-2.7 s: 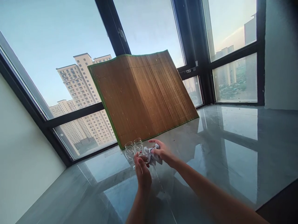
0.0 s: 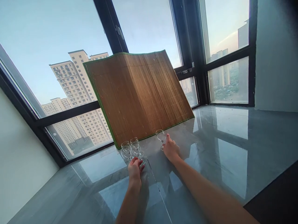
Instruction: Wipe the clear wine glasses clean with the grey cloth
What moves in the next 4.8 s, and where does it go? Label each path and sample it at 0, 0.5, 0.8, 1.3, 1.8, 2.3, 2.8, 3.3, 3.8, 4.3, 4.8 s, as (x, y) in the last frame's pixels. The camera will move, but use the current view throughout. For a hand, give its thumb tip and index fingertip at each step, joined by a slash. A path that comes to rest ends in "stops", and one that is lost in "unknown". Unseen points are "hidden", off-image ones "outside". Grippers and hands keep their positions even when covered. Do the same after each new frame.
grey cloth: hidden hidden (172, 132) (151, 146) (153, 143) (152, 146) (150, 148) (150, 146) (149, 146) (145, 149) (143, 150)
clear wine glass: (135, 151) (135, 150) (136, 150) (143, 152) (144, 152) (144, 154) (144, 154) (143, 154) (142, 154) stops
left hand: (139, 159)/(137, 158) (141, 157)/(136, 153) (142, 156)/(138, 153) (145, 153)/(143, 152) (146, 153)/(142, 152) (147, 155)/(140, 150) (147, 155)/(140, 149) (146, 154)/(139, 149) (145, 153)/(138, 149) (144, 154)/(138, 151) (142, 154)/(138, 152)
right hand: (165, 144)/(167, 135) (167, 143)/(172, 133) (173, 135)/(176, 128) (151, 147)/(149, 138) (153, 144)/(155, 135) (150, 144)/(152, 138) (151, 148)/(149, 140) (152, 150)/(150, 137) (152, 148)/(152, 136) (150, 151)/(147, 140) (148, 155)/(143, 142)

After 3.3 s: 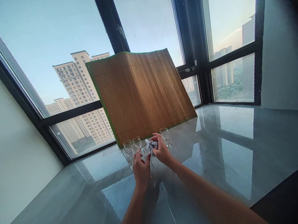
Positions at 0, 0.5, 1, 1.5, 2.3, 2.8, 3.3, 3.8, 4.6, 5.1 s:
grey cloth: (152, 145) (151, 145) (148, 148) (145, 149) (150, 155) (152, 153) (153, 150) (153, 147) (154, 149) (160, 144)
clear wine glass: (145, 153) (145, 153) (144, 153) (143, 153) (149, 156) (150, 155) (150, 153) (144, 150) (151, 151) (156, 140)
left hand: (148, 153)/(141, 149) (148, 153)/(140, 148) (146, 153)/(140, 150) (144, 153)/(140, 151) (156, 159)/(150, 151) (154, 157)/(151, 150) (152, 156)/(149, 150) (143, 152)/(143, 150) (147, 153)/(148, 148) (130, 156)/(127, 153)
right hand: (155, 150)/(152, 136) (154, 147)/(154, 136) (152, 151)/(149, 139) (151, 154)/(146, 142) (148, 144)/(145, 145) (152, 140)/(148, 147) (158, 136)/(152, 141) (158, 135)/(155, 139) (146, 153)/(149, 140) (153, 144)/(159, 134)

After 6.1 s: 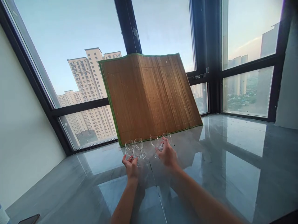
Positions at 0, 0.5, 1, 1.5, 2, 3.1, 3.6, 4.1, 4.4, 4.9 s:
grey cloth: (161, 147) (156, 150) (152, 167) (152, 165) (153, 167) (151, 150) (150, 152) (148, 159) (149, 159) (147, 154)
clear wine glass: (130, 151) (130, 152) (131, 151) (131, 151) (131, 151) (144, 156) (143, 156) (143, 159) (143, 159) (142, 156)
left hand: (135, 157)/(126, 155) (135, 157)/(128, 155) (136, 157)/(130, 155) (136, 156)/(131, 155) (136, 156)/(131, 154) (148, 162)/(144, 151) (145, 161)/(141, 151) (146, 163)/(145, 153) (147, 164)/(146, 153) (145, 159)/(142, 151)
right hand: (158, 147)/(162, 139) (153, 150)/(153, 142) (152, 161)/(155, 156) (150, 171)/(153, 153) (158, 166)/(155, 158) (154, 152)/(152, 140) (150, 155)/(149, 143) (147, 164)/(146, 144) (147, 163)/(145, 144) (150, 157)/(149, 140)

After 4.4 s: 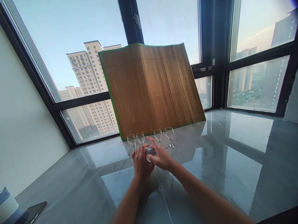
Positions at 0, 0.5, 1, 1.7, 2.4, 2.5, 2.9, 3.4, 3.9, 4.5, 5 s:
grey cloth: (150, 152) (149, 148) (148, 147) (149, 150) (151, 148) stops
left hand: (149, 157)/(148, 147) (146, 152)/(144, 145) (145, 153)/(142, 145) (145, 154)/(144, 144) (146, 152)/(144, 144) (146, 152)/(144, 144) (146, 154)/(144, 144) (150, 154)/(146, 144) stops
right hand: (149, 156)/(146, 138) (151, 151)/(151, 134) (150, 150)/(150, 136) (149, 146)/(148, 141) (148, 152)/(147, 140) (148, 151)/(148, 140) (150, 149)/(149, 139) (152, 147)/(150, 139) stops

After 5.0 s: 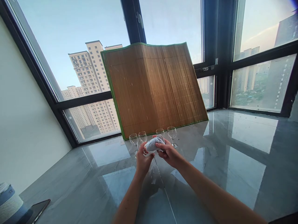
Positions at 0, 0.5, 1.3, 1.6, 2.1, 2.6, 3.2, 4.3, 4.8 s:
grey cloth: (154, 145) (162, 136) (151, 159) (154, 158) (165, 165) stops
clear wine glass: (148, 148) (141, 148) (132, 145) (132, 144) (153, 147) (173, 136) stops
left hand: (154, 153)/(148, 144) (146, 146)/(142, 143) (137, 143)/(132, 144) (140, 143)/(134, 142) (159, 152)/(154, 145) (156, 153)/(146, 142) (144, 147)/(138, 145) (144, 148)/(139, 146) (141, 147)/(132, 145)
right hand: (156, 144)/(155, 139) (160, 138)/(164, 138) (152, 160)/(149, 146) (149, 154)/(151, 141) (150, 150)/(156, 132) (167, 133)/(179, 125) (170, 135)/(179, 128) stops

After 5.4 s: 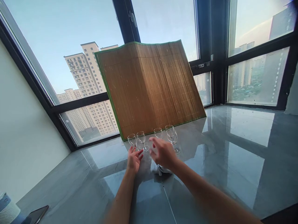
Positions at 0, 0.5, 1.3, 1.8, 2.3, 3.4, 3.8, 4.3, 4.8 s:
grey cloth: (161, 169) (157, 160) (154, 142) (157, 143) (154, 146) (152, 147) (148, 149) stops
clear wine glass: (132, 142) (133, 147) (145, 151) (145, 149) (141, 150) stops
left hand: (139, 151)/(134, 145) (139, 150)/(137, 148) (146, 154)/(146, 149) (144, 153)/(144, 147) (140, 155)/(141, 149) (143, 155)/(144, 148) stops
right hand: (153, 149)/(150, 142) (161, 165)/(153, 150) (155, 147)/(155, 133) (156, 144)/(158, 131) (154, 147)/(151, 136) (156, 146)/(155, 134) (155, 148)/(149, 138) (154, 143)/(152, 135) (155, 145)/(156, 135)

